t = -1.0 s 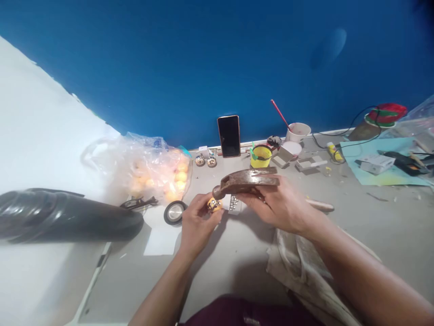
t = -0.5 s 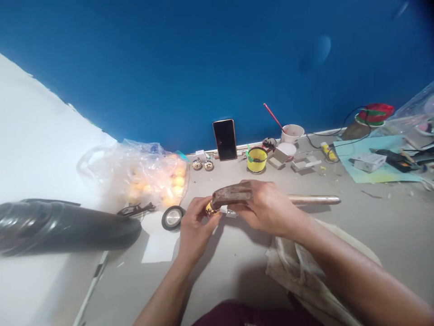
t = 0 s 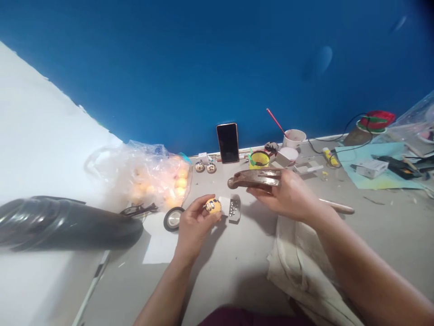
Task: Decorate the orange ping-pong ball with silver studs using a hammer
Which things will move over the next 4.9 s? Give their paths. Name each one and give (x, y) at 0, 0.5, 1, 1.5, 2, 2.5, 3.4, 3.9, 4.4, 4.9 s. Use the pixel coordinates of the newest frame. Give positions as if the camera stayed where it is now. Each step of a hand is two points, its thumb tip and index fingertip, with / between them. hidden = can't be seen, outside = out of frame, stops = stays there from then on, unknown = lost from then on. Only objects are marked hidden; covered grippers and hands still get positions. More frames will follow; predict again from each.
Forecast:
claw hammer with wooden handle: (278, 187) (305, 192) (303, 198) stops
orange studded ping-pong ball: (213, 207) (214, 211) (213, 212) (213, 214) (212, 216) (205, 217) (206, 210) (200, 207) stops
left hand: (221, 212)/(213, 197) (224, 207)/(226, 214) (235, 207)/(236, 212) (226, 201)/(223, 208) (219, 201)/(215, 207) (207, 201)/(206, 206) (214, 213)/(211, 198) (208, 210)/(201, 198) stops
right hand: (250, 189)/(244, 183) (260, 195)/(259, 187) (259, 196)/(260, 189) (238, 200)/(237, 196) (221, 210)/(217, 206) (208, 205)/(206, 206) (208, 197)/(210, 197) (206, 202)/(210, 204) (203, 206)/(207, 206) (203, 205)/(207, 206)

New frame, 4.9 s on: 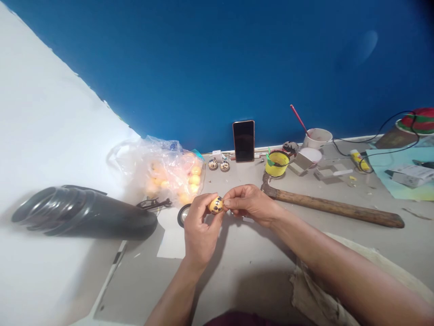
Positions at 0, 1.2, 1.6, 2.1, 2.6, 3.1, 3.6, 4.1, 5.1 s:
claw hammer with wooden handle: (328, 206) (328, 206) (328, 206) (328, 206) (328, 206) (330, 206) (325, 204) (294, 205) (298, 190)
orange studded ping-pong ball: (216, 205) (217, 207) (216, 208) (221, 209) stops
left hand: (224, 208)/(219, 196) (222, 210)/(219, 197) (221, 209)/(218, 198) (226, 212)/(223, 200) (232, 212)/(224, 197) (220, 205)/(223, 196) (230, 209)/(222, 196) (233, 213)/(225, 201) (231, 213)/(224, 199)
right hand: (222, 203)/(224, 205) (222, 205)/(225, 206) (221, 207)/(224, 207) (225, 209)/(229, 201) (227, 194)/(234, 199) (274, 182)/(278, 182) (280, 194)/(284, 194) (245, 196)/(251, 197) (253, 188)/(255, 189)

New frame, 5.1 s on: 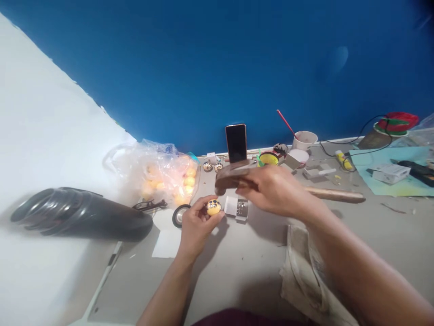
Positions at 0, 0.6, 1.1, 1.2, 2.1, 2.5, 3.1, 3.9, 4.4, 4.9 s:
claw hammer with wooden handle: (281, 188) (295, 196) (287, 201) stops
right hand: (242, 188)/(244, 188) (252, 181)/(253, 177) (246, 200)/(243, 198) (246, 202)/(242, 201) (243, 203)/(240, 202) (233, 203)/(232, 204) (221, 206)/(222, 203) (220, 207)/(220, 205) (223, 210)/(222, 207) (225, 212)/(222, 203)

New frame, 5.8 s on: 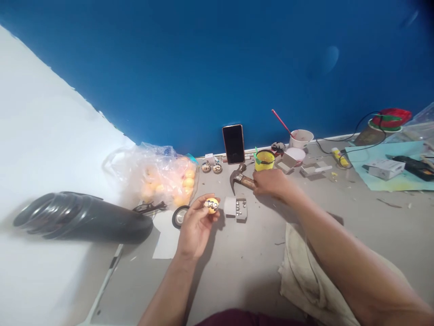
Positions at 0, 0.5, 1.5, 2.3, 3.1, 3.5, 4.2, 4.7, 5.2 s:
claw hammer with wooden handle: (285, 196) (256, 166) (268, 193) (306, 186) (314, 196) (311, 200) (307, 200) stops
orange studded ping-pong ball: (211, 206) (203, 203) (208, 206) (202, 203) (216, 204) (214, 198) (208, 199) (205, 197) (220, 201)
left hand: (211, 207)/(213, 197) (213, 204)/(206, 195) (217, 207)/(210, 196) (198, 195)/(209, 196) (226, 209)/(218, 194) (212, 197)/(217, 198) (211, 201)/(211, 193) (210, 205)/(212, 192) (215, 210)/(217, 189)
right hand: (256, 189)/(257, 183) (239, 182)/(243, 183) (224, 197)/(228, 199) (256, 190)/(261, 186) (271, 204)/(270, 194) (262, 190)/(262, 185) (247, 196)/(245, 197) (244, 191)/(244, 191) (251, 185)/(251, 185)

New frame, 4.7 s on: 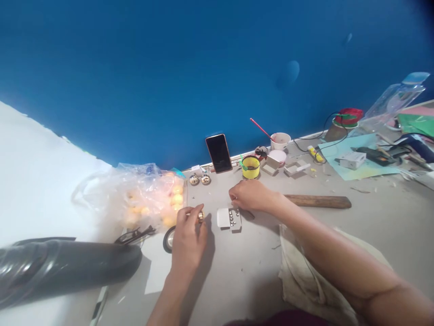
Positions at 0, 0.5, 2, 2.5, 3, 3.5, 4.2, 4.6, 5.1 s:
orange studded ping-pong ball: (197, 215) (212, 216) stops
small white cardboard box with printed label: (195, 168) (195, 168) (192, 162) (213, 188) (207, 195) (206, 199) (205, 202) (207, 201) (208, 199)
left hand: (203, 221)/(204, 207) (209, 225)/(208, 202) (188, 167)/(190, 163) (211, 198)/(203, 181) (209, 201)/(199, 185) (207, 205)/(200, 188) (212, 202)/(207, 195) stops
right hand: (236, 200)/(236, 200) (241, 193)/(242, 193) (226, 189)/(223, 185) (221, 193)/(215, 182) (215, 197)/(211, 190) (212, 201)/(210, 195) (216, 208)/(212, 200) (218, 211)/(214, 200) (220, 206)/(213, 194)

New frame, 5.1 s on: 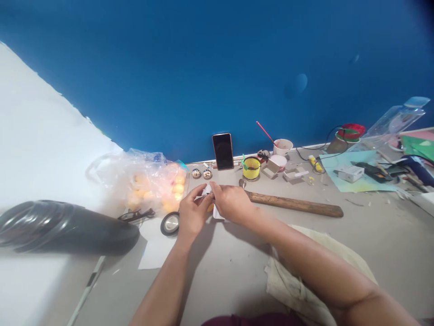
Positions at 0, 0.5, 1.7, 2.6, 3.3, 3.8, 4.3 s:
small white cardboard box with printed label: (207, 190) (212, 192) (219, 190) (230, 205) (224, 197) (225, 192) (219, 199)
left hand: (214, 192)/(208, 186) (218, 198)/(213, 187) (210, 189)/(207, 193) (219, 222)/(228, 220) (215, 203)/(212, 203) (213, 196)/(212, 197) (212, 204)/(206, 195)
right hand: (218, 198)/(213, 187) (220, 192)/(218, 191) (229, 190)/(222, 189) (235, 196)/(232, 200) (235, 195)/(232, 195) (235, 192)/(231, 193) (233, 196)/(227, 197)

